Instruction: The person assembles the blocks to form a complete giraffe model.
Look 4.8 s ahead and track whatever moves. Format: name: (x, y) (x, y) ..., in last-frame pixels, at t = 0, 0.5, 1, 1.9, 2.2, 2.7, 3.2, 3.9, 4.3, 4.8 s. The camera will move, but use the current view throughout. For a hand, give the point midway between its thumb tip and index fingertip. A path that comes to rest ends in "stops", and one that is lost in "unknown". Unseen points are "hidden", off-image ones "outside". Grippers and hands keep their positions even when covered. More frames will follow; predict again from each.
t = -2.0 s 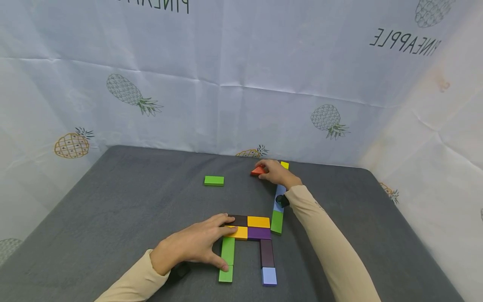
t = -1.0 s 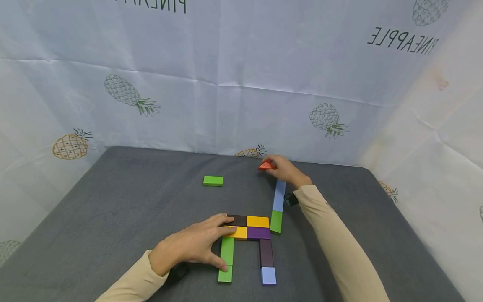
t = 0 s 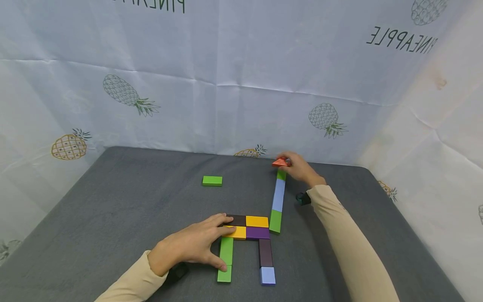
red triangular block: (280, 163) (289, 164) (294, 165) stops
right hand: (279, 163) (289, 163) (294, 164) (297, 166) (296, 165) (296, 165) (297, 164) (291, 171) (286, 177) (279, 190)

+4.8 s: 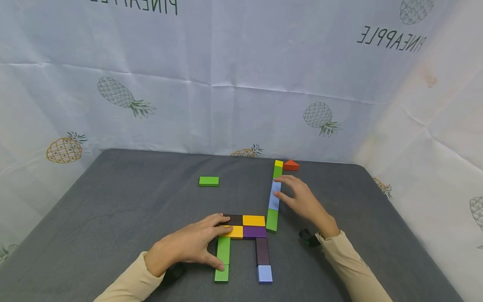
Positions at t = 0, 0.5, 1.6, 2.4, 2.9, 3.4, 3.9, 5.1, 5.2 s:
green rectangular block: (209, 181) (209, 181) (209, 181) (209, 181) (211, 181) (211, 183) (210, 187) (208, 211) (209, 213)
left hand: (228, 252) (229, 252) (229, 240) (217, 196) (214, 185) (215, 185) (213, 190) (213, 215) (213, 216)
right hand: (275, 188) (272, 198) (257, 238) stops

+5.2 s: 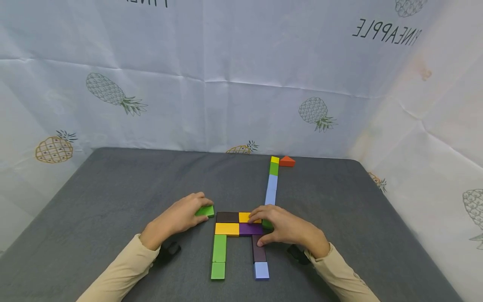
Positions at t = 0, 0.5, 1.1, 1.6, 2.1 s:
left hand: (208, 215) (210, 221) (208, 221) (207, 223) (208, 225)

